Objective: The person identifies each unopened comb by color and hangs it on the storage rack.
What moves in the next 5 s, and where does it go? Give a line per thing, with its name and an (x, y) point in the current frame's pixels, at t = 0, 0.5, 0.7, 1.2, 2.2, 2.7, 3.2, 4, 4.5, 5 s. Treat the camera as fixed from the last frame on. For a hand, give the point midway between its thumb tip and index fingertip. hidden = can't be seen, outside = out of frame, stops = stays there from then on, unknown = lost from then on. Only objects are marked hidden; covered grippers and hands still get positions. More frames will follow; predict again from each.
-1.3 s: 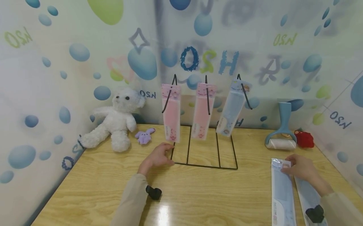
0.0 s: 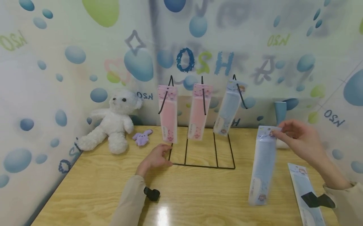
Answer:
blue packaged comb: (263, 166) (248, 146) (248, 144) (242, 138) (236, 128) (230, 118) (228, 112) (229, 110) stops
right hand: (273, 132) (264, 125) (264, 122) (257, 114) (246, 102) (243, 95) (242, 90) (244, 88) (254, 102) (271, 144)

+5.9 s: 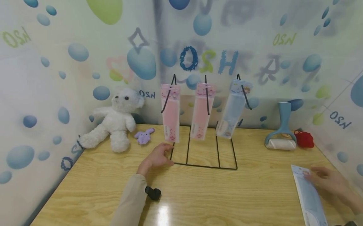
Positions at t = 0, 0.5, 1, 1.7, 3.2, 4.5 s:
blue packaged comb: (309, 198) hidden hidden (295, 187) (245, 138) (240, 134)

